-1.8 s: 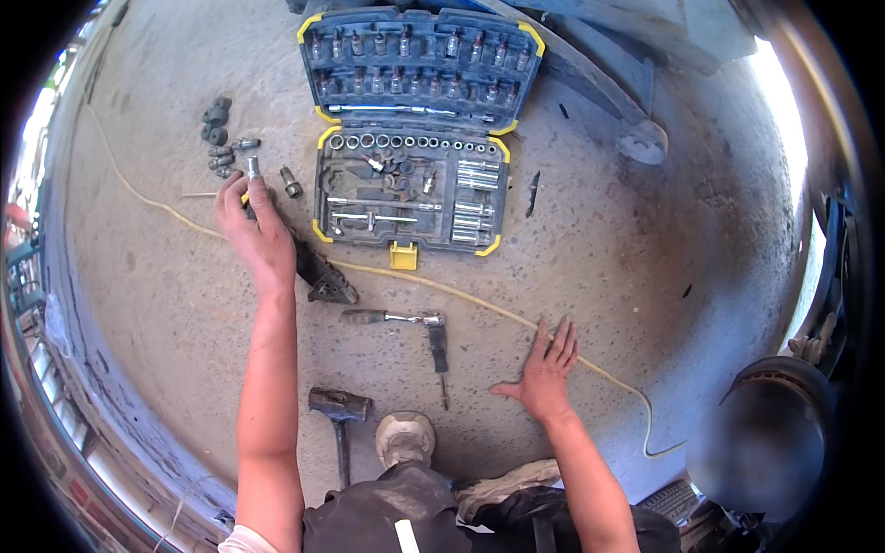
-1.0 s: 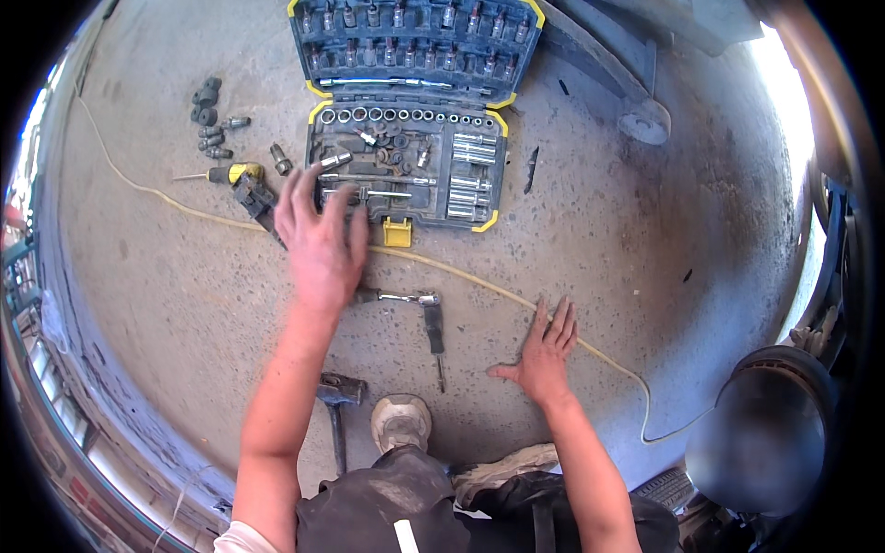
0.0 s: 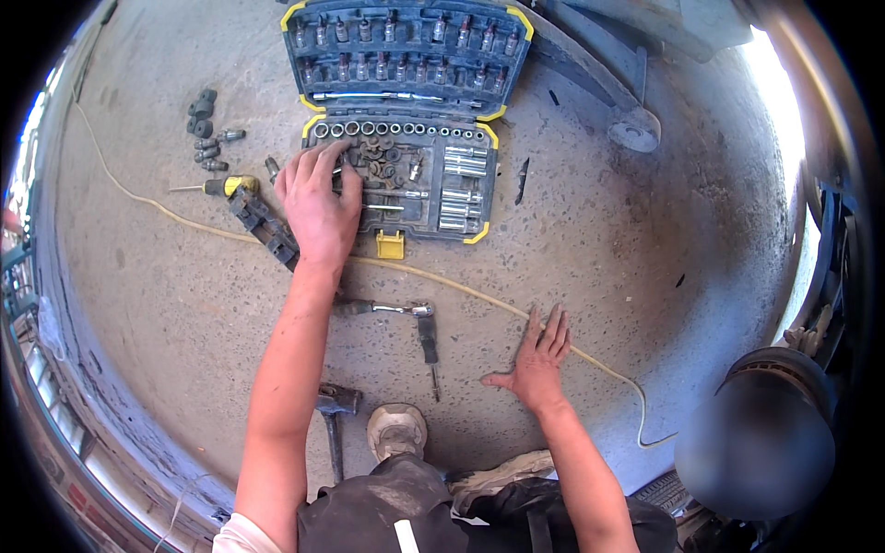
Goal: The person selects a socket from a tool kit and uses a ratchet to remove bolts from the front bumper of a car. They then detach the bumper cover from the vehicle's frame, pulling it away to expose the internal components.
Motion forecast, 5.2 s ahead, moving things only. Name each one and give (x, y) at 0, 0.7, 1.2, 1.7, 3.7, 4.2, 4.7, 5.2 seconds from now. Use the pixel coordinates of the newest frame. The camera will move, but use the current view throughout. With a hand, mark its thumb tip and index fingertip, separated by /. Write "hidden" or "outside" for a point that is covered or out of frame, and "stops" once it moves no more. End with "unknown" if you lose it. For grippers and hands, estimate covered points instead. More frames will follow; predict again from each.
ratchet with black-handled extension driver: (423, 319) (423, 319) (423, 319) (423, 319) (423, 319) (421, 316) (464, 370) (631, 392)
left hand: (349, 164)/(345, 143) (347, 171)/(328, 142) (362, 158)/(354, 128) (379, 155)/(366, 126) (377, 166)/(365, 134) (394, 307)/(420, 295) (455, 375)/(440, 358) (441, 265)/(440, 250)

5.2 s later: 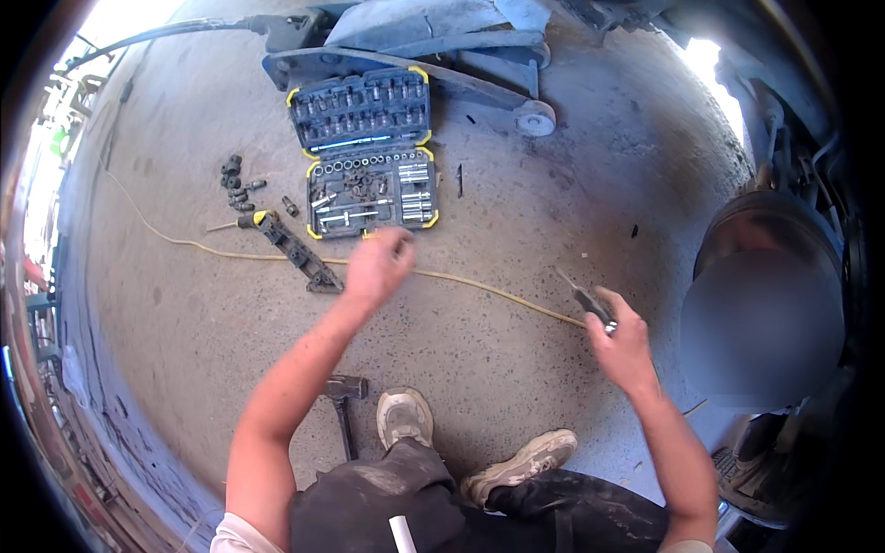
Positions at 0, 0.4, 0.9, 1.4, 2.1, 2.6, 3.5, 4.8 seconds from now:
ratchet with black-handled extension driver: (603, 318) (623, 321) (616, 312) (608, 308) (630, 328) (626, 328) hidden hidden
left hand: (414, 248)/(413, 240) (371, 199)/(370, 192) (351, 183)/(349, 178) (367, 194)/(361, 184) (365, 186)/(362, 163) (350, 159)/(372, 136) unknown
right hand: (593, 315)/(601, 291) (615, 320)/(619, 311) (603, 314)/(612, 305) (596, 309)/(606, 306) (579, 314)/(581, 310) (553, 323)/(556, 315) unknown

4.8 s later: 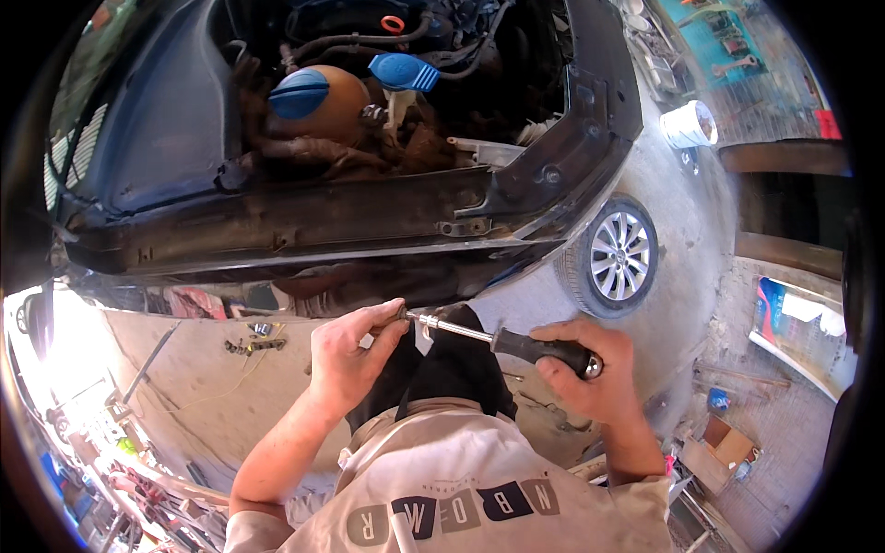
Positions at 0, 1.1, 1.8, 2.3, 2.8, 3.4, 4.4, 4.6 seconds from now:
ratchet with black-handled extension driver: (570, 357) (592, 213) (580, 207) (537, 218) (555, 202) (587, 227) (575, 218) (576, 216)
small chrome bit socket: (427, 321) (499, 214) (487, 217) (470, 223) (473, 225) (477, 227) stops
small metal bolt: (407, 315) (481, 226) (478, 229) (480, 227) (473, 227) stops
left hand: (402, 327)/(398, 301) (467, 232)/(463, 227) (459, 229)/(461, 221) (474, 232)/(481, 219) (500, 232)/(500, 227) (574, 244)/(546, 171) (563, 234)/(549, 181) (562, 240)/(546, 178)
right hand: (538, 368)/(540, 336) (573, 229)/(579, 204) (566, 229)/(561, 197) (529, 241)/(525, 201) (537, 225)/(541, 185) (601, 223)/(582, 191) (541, 253)/(554, 198) (548, 255)/(559, 202)

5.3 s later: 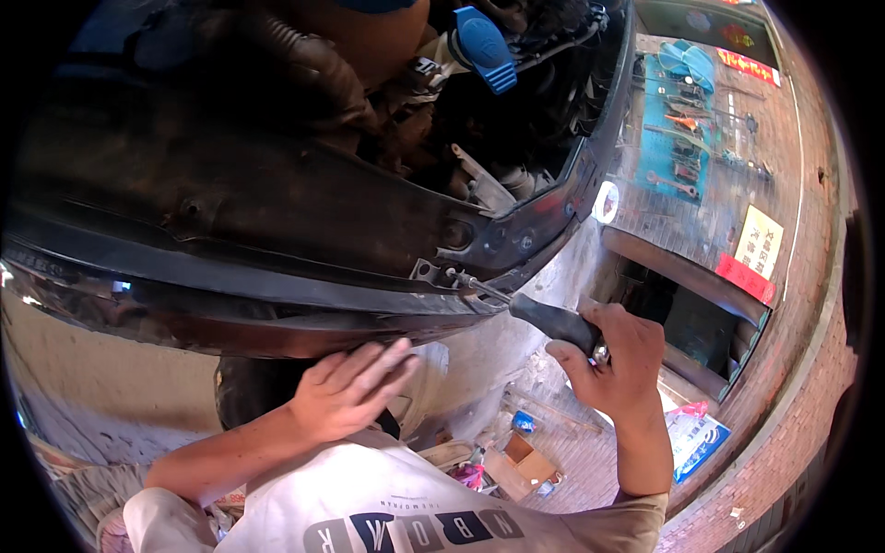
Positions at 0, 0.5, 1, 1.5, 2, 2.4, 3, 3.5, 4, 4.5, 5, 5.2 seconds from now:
ratchet with black-handled extension driver: (574, 330) (572, 331) (570, 326) (565, 333) (563, 333) (566, 328) (558, 327) (556, 324) (556, 323) (568, 322) (559, 328) (553, 326)
left hand: (377, 385)/(411, 359) (329, 361)/(349, 346) (340, 356)/(366, 347) (354, 354)/(383, 344) (409, 342)/(430, 332) (422, 342)/(433, 319) (420, 341)/(430, 314) (423, 342)/(431, 316) (422, 343)/(433, 318) (423, 343)/(433, 316) (422, 341)/(436, 320) (420, 342)/(439, 322)
right hand: (547, 352)/(579, 320) (547, 350)/(579, 316) (546, 343)/(578, 315) (537, 353)/(574, 314) (546, 352)/(562, 314) (547, 348)/(571, 311) (542, 350)/(575, 319) (539, 353)/(576, 318) (541, 339)/(572, 307) (540, 336)/(572, 311) (539, 352)/(571, 319) (537, 341)/(571, 312)

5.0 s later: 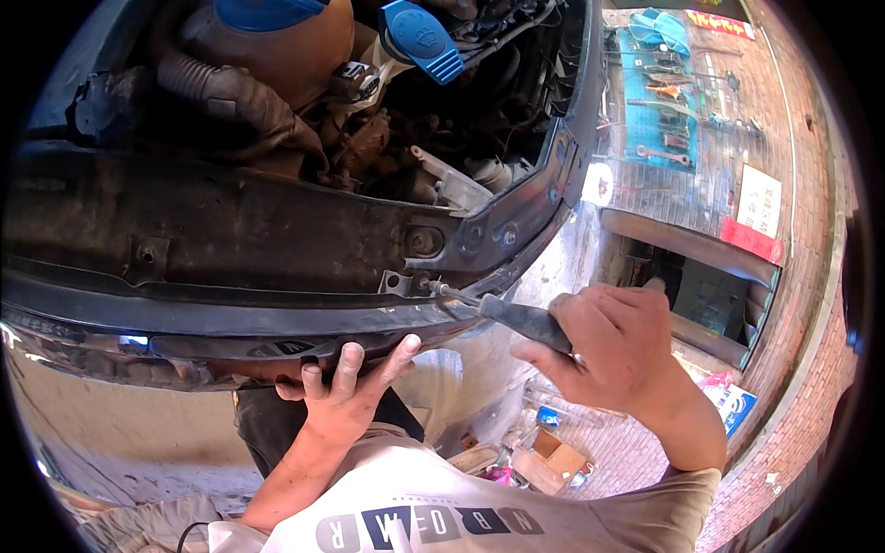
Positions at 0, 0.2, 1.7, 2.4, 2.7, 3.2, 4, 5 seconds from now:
ratchet with black-handled extension driver: (546, 328) (538, 327) (547, 325) (537, 327) (542, 307) (613, 311) (527, 413) (157, 463)
small chrome bit socket: (441, 289) (440, 287) (434, 289) (436, 286) (440, 281) (465, 282) (447, 404) (121, 461)
left hand: (409, 357)/(415, 334) (408, 357)/(419, 335) (408, 356)/(415, 337) (402, 358)/(413, 338) (391, 360)/(415, 342) (416, 349)/(430, 322) (263, 489)/(263, 470) (109, 450)/(106, 437)
right hand: (529, 356)/(558, 317) (524, 345)/(556, 309) (516, 303)/(558, 323) (529, 290)/(560, 325) (552, 277)/(567, 307) (627, 283)/(627, 313) (541, 402)/(538, 411) (146, 462)/(159, 459)

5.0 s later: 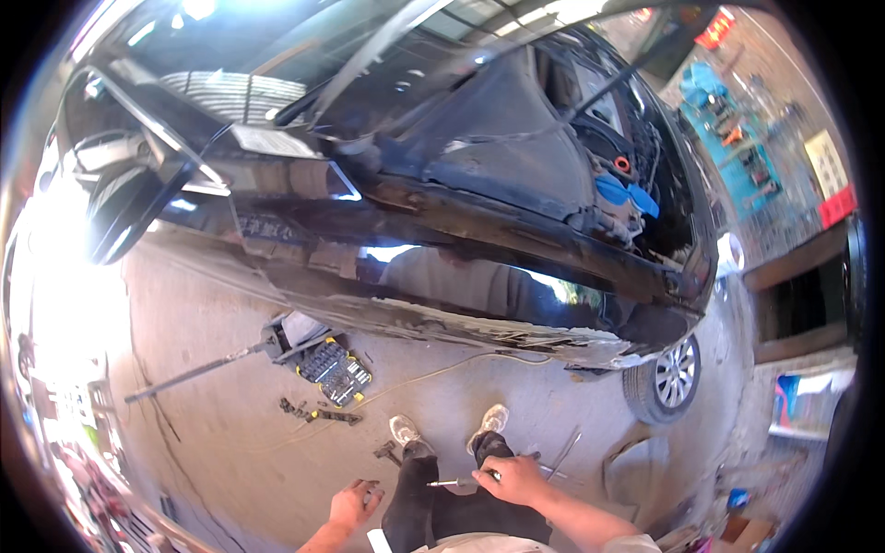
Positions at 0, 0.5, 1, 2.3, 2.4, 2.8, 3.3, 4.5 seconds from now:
ratchet with black-handled extension driver: (487, 477) (479, 443) (496, 440) (470, 434) (478, 436) (449, 428) (501, 376) (502, 384)
small chrome bit socket: (434, 484) (442, 443) (461, 443) hidden hidden hidden hidden hidden
left hand: (382, 495)/(377, 487) (361, 281)/(375, 259) (410, 191)/(412, 197) (359, 182)/(360, 190) (375, 186)/(377, 176) (411, 398)/(430, 387) (425, 384)/(432, 374) (367, 387)/(365, 381)
right hand: (477, 476)/(487, 476) (472, 437)/(482, 441) (488, 433)/(495, 438) (466, 431)/(473, 438) (473, 432)/(477, 437) (448, 422)/(455, 426) (470, 382)/(475, 380) (498, 388)/(503, 382)

